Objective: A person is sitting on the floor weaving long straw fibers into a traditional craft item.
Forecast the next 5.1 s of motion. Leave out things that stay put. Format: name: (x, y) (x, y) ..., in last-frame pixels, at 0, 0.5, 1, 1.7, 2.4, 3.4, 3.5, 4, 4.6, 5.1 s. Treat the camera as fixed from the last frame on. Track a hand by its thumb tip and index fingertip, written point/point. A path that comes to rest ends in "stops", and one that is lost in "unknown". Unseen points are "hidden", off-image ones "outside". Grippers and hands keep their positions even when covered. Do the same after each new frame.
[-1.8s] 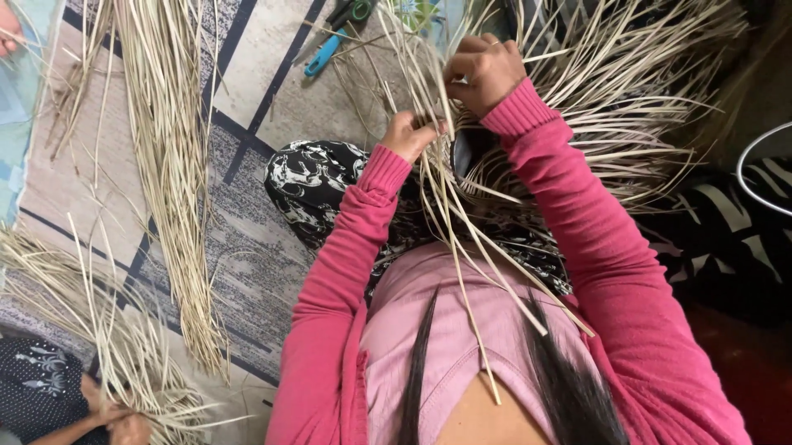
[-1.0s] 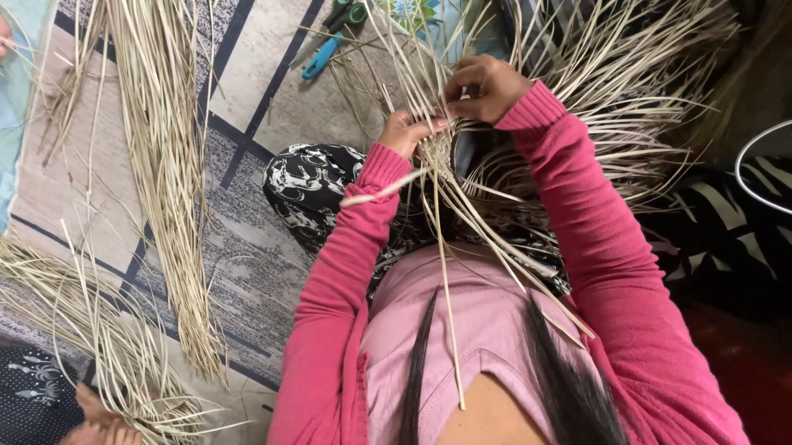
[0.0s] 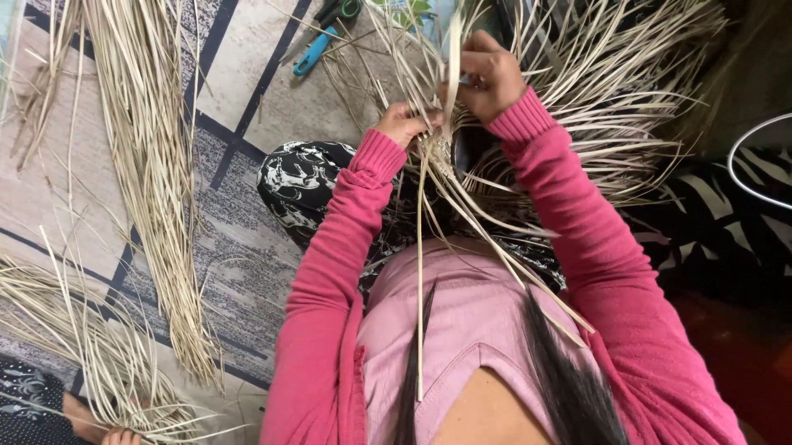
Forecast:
partly woven straw craft with long loose fibers: (470, 138) (478, 125) (486, 139) (487, 140) (492, 145) (491, 140) (484, 135) (477, 146) (464, 149) (457, 143)
left hand: (438, 117)/(434, 101) (460, 114)/(430, 115) (459, 122)/(434, 134) (466, 124)/(443, 122) (474, 119)/(440, 123) (435, 136)/(411, 110) (436, 136)/(411, 113) (403, 151)/(404, 147) (381, 198)/(375, 173) (406, 136)/(410, 129)
right hand: (441, 84)/(447, 80) (473, 165)/(471, 160) (472, 118)/(479, 125) outside (468, 117)/(473, 108) (377, 252)/(360, 240) (394, 255)/(374, 242) (453, 154)/(430, 148) (497, 74)/(506, 67) (486, 53)/(489, 52)

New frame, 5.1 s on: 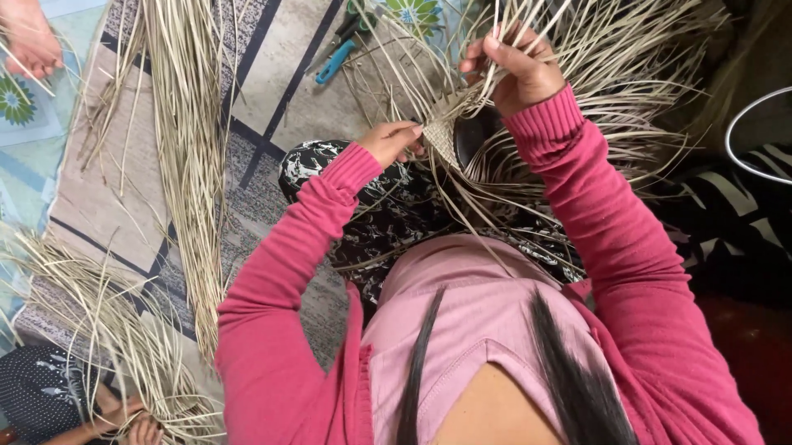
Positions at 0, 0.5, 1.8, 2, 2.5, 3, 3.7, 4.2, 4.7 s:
left hand: (418, 132)/(423, 127) (423, 116)/(417, 139) (436, 147)/(427, 135) (425, 130)/(429, 128) (427, 137)/(430, 133) (431, 139)/(433, 134) (437, 134)/(434, 134) (427, 128)/(430, 127) (434, 133)/(432, 130)
right hand: (488, 41)/(490, 40) (482, 40)/(480, 12) (462, 125)/(462, 93) (454, 131)/(454, 97) (446, 128)/(436, 115) (432, 117)/(438, 114) (438, 120)/(442, 116) (446, 135)/(450, 140) (438, 97)/(435, 92)

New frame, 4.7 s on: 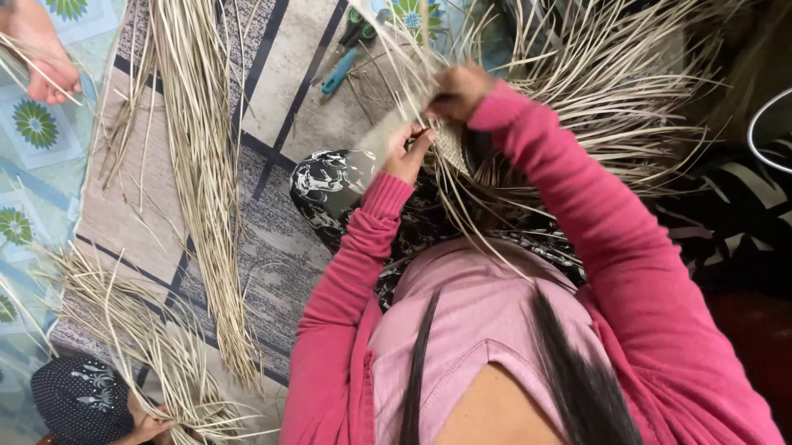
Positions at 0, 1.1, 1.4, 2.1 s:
right hand: (433, 101)/(430, 96) (443, 120)/(443, 115) (433, 103)/(437, 102) (439, 124)/(440, 118)

